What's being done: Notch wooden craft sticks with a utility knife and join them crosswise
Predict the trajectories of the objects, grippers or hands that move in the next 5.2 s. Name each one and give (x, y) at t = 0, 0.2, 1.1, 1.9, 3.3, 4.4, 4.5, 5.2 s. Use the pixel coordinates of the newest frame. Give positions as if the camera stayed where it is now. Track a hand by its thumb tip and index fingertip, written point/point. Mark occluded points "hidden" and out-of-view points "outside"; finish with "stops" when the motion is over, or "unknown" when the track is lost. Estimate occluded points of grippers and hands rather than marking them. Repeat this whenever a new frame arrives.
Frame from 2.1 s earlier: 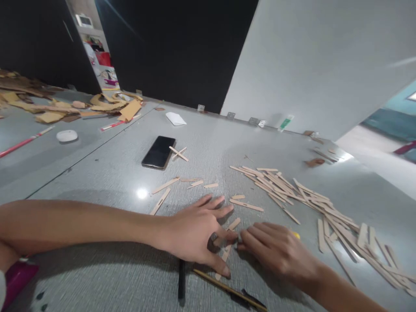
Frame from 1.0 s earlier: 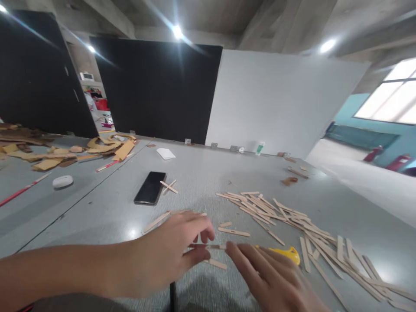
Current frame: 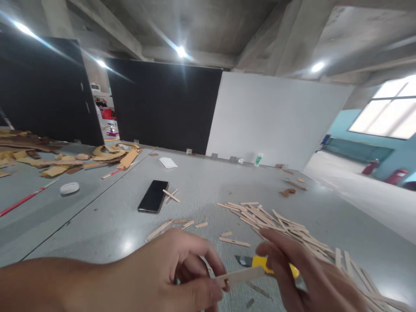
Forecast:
yellow utility knife: (268, 264) (263, 265) hidden (260, 289) (258, 298) (257, 254) (252, 264) (229, 282)
notched wooden craft stick: (235, 277) (232, 286) (219, 297) (216, 300) (215, 298) (217, 290) stops
left hand: (235, 285)/(219, 291) (224, 294)/(211, 297) outside/(227, 297) outside/(237, 281) outside/(231, 290) outside/(231, 275) outside/(231, 276) outside/(232, 278)
right hand: (268, 252)/(250, 235) (261, 264)/(265, 275) unknown

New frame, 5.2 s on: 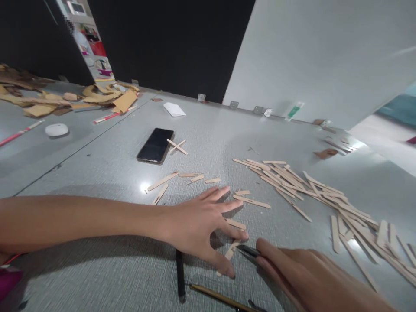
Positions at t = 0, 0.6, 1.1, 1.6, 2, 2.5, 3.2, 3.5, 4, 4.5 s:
yellow utility knife: (255, 255) (249, 248) (242, 239) (243, 241) (245, 245) (247, 256) (251, 253) (246, 248) (336, 234) (317, 221)
left hand: (230, 291)/(250, 240) (237, 291)/(248, 241) (237, 286)/(246, 242) (235, 285)/(250, 243) (239, 289)/(250, 244) (235, 286)/(249, 240) (240, 293)/(245, 236) (241, 291)/(246, 237) (241, 288)/(241, 240) (242, 292)/(239, 242)
right hand: (259, 255)/(259, 274) (273, 266)/(249, 261) (248, 241)/(267, 257) (248, 239)/(254, 248) (252, 246)/(256, 249) (253, 251)/(260, 254) (259, 259)/(259, 266) (283, 255)/(250, 249) (275, 245)/(240, 237) (263, 241)/(233, 230)

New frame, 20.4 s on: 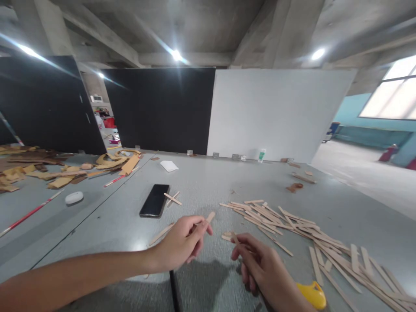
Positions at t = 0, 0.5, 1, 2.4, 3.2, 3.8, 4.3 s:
notched wooden craft stick: (207, 221) (202, 223) (206, 240) (202, 232) (208, 247) (209, 248) (208, 245)
notched wooden craft stick: (239, 246) (244, 226) (228, 236) (222, 249) (220, 250) (221, 247) (218, 245)
left hand: (210, 221)/(210, 239) (210, 232)/(210, 228) (215, 252)/(217, 246) (215, 242)/(218, 245) (212, 238)/(206, 245) (213, 245)/(206, 245) (212, 243)/(205, 243)
right hand: (233, 237)/(233, 252) (246, 238)/(238, 225) (235, 237)/(232, 239) (227, 244)/(224, 251) (230, 246)/(228, 251) (231, 243)/(230, 250) (230, 243)/(231, 251)

